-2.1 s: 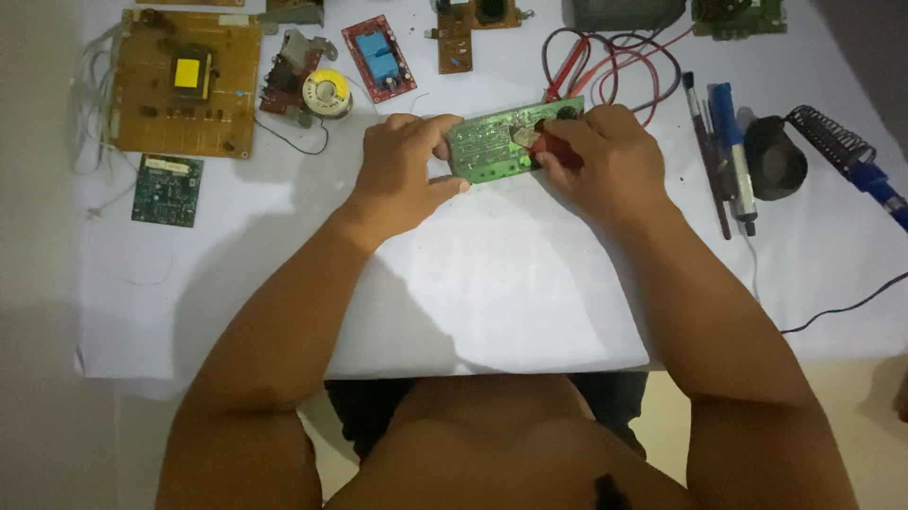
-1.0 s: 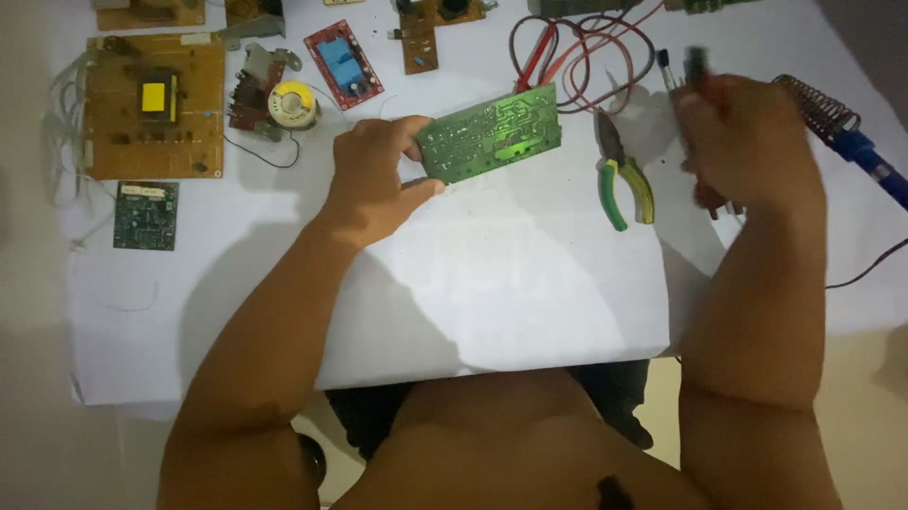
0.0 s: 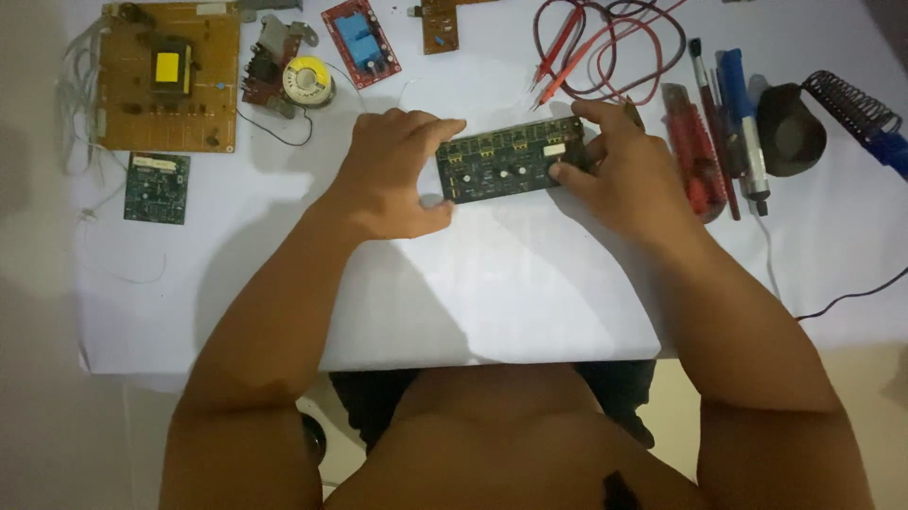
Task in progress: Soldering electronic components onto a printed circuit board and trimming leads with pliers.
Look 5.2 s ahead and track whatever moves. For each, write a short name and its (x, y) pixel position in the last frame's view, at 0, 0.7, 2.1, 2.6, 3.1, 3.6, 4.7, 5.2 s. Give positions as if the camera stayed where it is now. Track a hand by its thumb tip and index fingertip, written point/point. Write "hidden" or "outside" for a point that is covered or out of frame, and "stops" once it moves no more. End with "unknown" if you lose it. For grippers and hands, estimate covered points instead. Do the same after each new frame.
long green circuit board: (511, 159) (498, 149) stops
green and yellow pliers: hidden hidden (643, 170) (635, 135) (654, 108) (654, 143) (661, 150) (661, 150)
left hand: (441, 207)/(458, 134) (461, 187)/(458, 123) (459, 185)/(450, 120) (458, 185)/(453, 123) (459, 186)/(454, 121) (459, 185)/(452, 121) (456, 175)/(443, 94) (404, 124)/(375, 94)
right hand: (560, 174)/(582, 111) (558, 175)/(570, 104) (634, 190)/(668, 106) (620, 143)/(627, 119) (642, 120)/(658, 102) (658, 138)/(669, 143) (817, 36)/(810, 67) (880, 186)/(871, 181)

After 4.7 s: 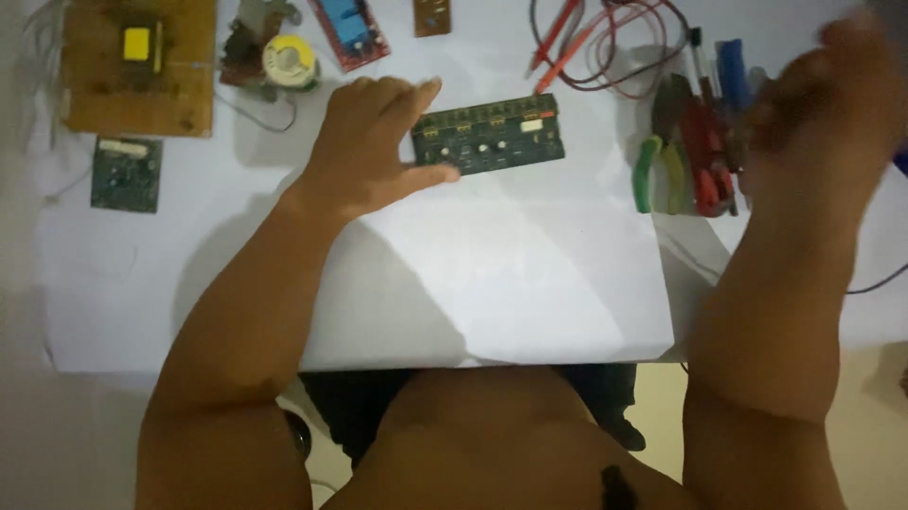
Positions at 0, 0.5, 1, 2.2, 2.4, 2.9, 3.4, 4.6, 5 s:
blue soldering iron: (899, 159) (899, 159) (887, 143) (542, 134) (624, 79) (600, 110) (601, 127) (584, 136) (588, 136)
thin piece of solder wire: (391, 78) (391, 78) (411, 73) (382, 100) (377, 104) (416, 130) (414, 155) (432, 165) (433, 164)
left hand: (450, 170)/(437, 85) (396, 116)/(365, 83) (392, 104)/(392, 102) (483, 176)/(485, 179) (440, 141)/(442, 143) (429, 138)/(420, 130) (433, 154)/(423, 154) (440, 158)/(430, 166) (445, 157)/(435, 166)
right hand: (826, 29)/(817, 62) (881, 187)/(871, 181) outside (520, 182)/(525, 175) (579, 129)/(586, 125) (647, 116)/(604, 109) (620, 125)/(611, 134) (596, 135)/(583, 144) (604, 133)/(591, 144)

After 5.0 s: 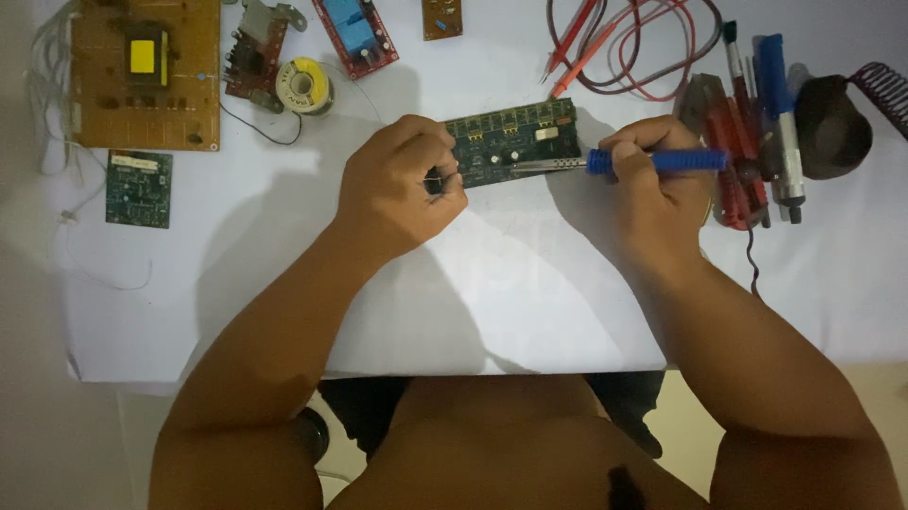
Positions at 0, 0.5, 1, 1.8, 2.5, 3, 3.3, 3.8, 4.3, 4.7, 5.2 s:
blue soldering iron: (606, 162) (602, 167) (602, 166) (603, 172) (601, 170) (605, 167) (607, 165) (628, 156) (619, 157) stops
left hand: (452, 168)/(442, 179) (448, 173)/(436, 187) (452, 171)/(437, 184) (450, 180)/(439, 186) (454, 176)/(440, 188) (460, 175)/(443, 185) (457, 174)/(445, 181) (467, 167)/(460, 178) stops
right hand: (624, 143)/(610, 154) (616, 150)/(601, 157) (612, 146)/(599, 149) (618, 152)/(605, 160) (617, 149)/(602, 159) (617, 145)/(604, 157) (621, 145)/(607, 155) (641, 130)/(624, 143) (633, 138)/(619, 150) stops

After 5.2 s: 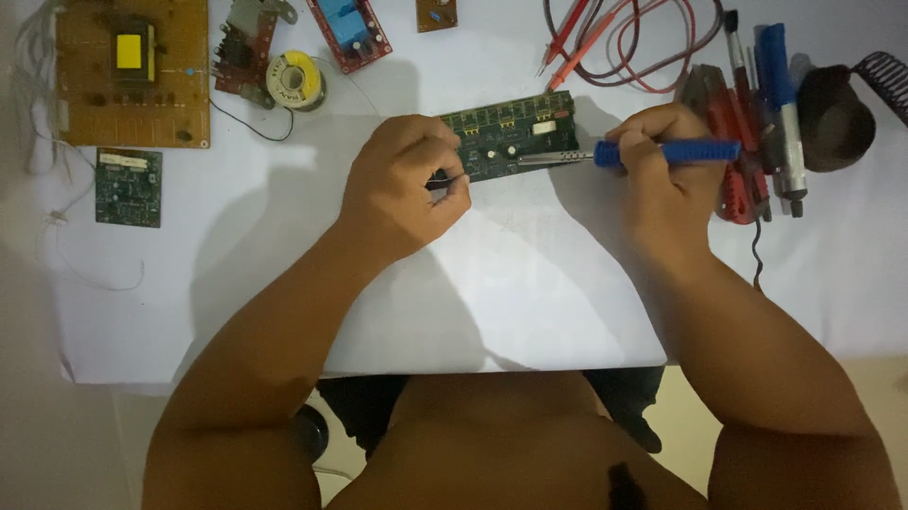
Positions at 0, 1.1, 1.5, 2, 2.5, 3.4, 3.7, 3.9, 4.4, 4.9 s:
blue soldering iron: (614, 153) (610, 157) (611, 157) (619, 155) (618, 156) (616, 155) (615, 156) (615, 156) (650, 143) (623, 151)
thin piece of solder wire: (443, 178) (442, 185) (443, 184) (444, 184) (444, 184) (443, 186) (445, 186) (444, 187) (444, 174) (420, 152)
left hand: (464, 170)/(451, 179) (458, 173)/(445, 186) (461, 174)/(446, 184) (463, 174)/(451, 185) (463, 174)/(454, 184) (447, 178)/(448, 188) (449, 176)/(449, 187) (452, 179)/(450, 187) (461, 170)/(453, 171) (420, 161)/(414, 161)
right hand: (627, 134)/(612, 144) (621, 136)/(608, 149) (623, 142)/(611, 155) (633, 134)/(617, 150) (633, 136)/(616, 147) (635, 134)/(625, 142) (633, 140)/(620, 143) (632, 140)/(620, 144) (678, 122)/(680, 132) (651, 129)/(651, 139)

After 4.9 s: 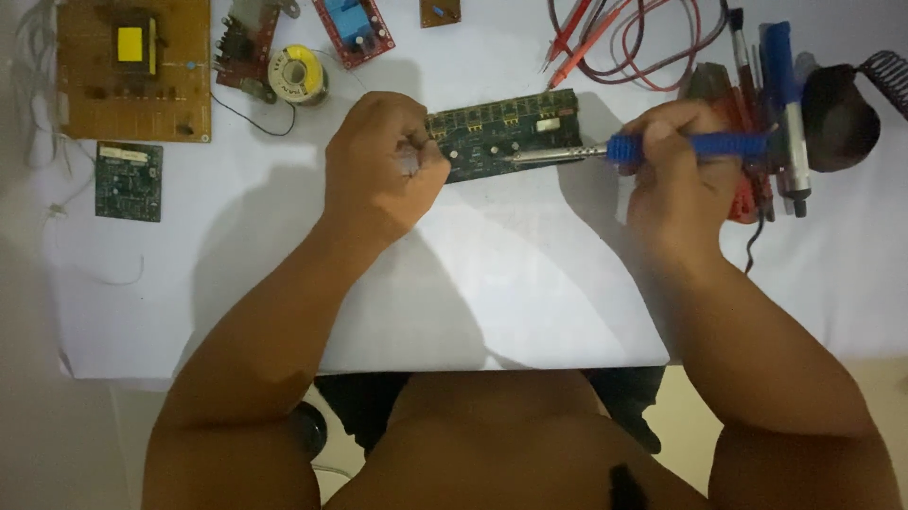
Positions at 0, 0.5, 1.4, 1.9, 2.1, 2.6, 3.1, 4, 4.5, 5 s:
blue soldering iron: (627, 149) (652, 130) (605, 151) (597, 172) (596, 170) (605, 170) (590, 173) (583, 170) (606, 151) (638, 134)
thin piece of solder wire: (423, 147) (430, 144) (434, 171) (438, 174) (439, 175) (439, 182) (426, 180) (433, 183) (422, 170) (440, 122)
left hand: (422, 157)/(416, 156) (433, 152)/(430, 146) (447, 171)/(442, 168) (454, 166)/(441, 178) (454, 170)/(443, 177) (455, 179)/(441, 187) (438, 171)/(431, 178) (436, 177)/(432, 185) (427, 163)/(428, 161) (424, 136)/(432, 109)
right hand: (656, 126)/(655, 137) (681, 100)/(688, 125) (627, 134)/(619, 140) (608, 156)/(598, 156) (614, 149)/(598, 161) (619, 141)/(606, 156) (609, 148)/(594, 154) (600, 149)/(588, 154) (625, 131)/(611, 140) (678, 109)/(665, 122)

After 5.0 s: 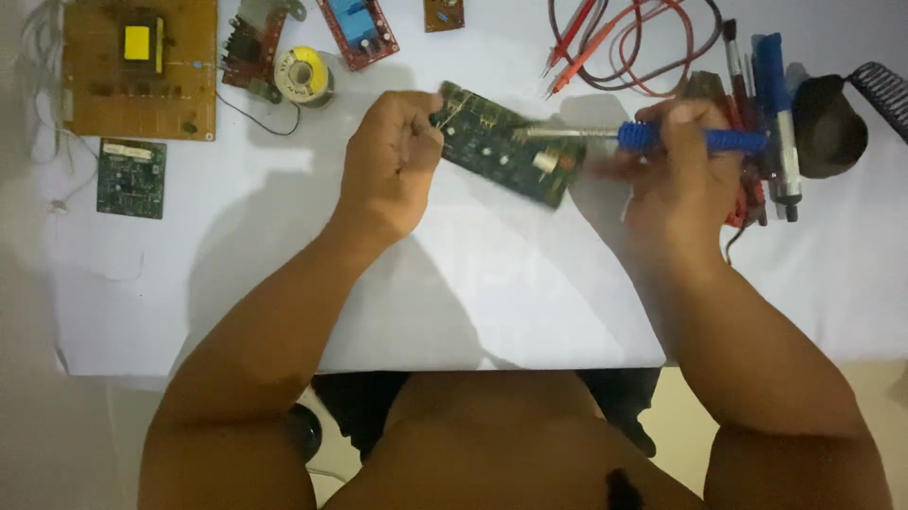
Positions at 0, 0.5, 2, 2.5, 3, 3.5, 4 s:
long green circuit board: (508, 144) (493, 164) (504, 164) stops
blue soldering iron: (638, 136) (601, 149) (596, 137) (594, 138) (602, 144) outside outside
thin piece of solder wire: (445, 122) (440, 116) (437, 164) stops
left hand: (430, 135)/(438, 109) (424, 131)/(424, 133) (439, 171)/(435, 168) (443, 170)/(438, 166) (446, 170)/(443, 175) stops
right hand: (677, 111)/(664, 125) (636, 119)/(614, 140) (617, 122)/(604, 126) (611, 124)/(602, 128) (618, 127)/(603, 130) outside outside

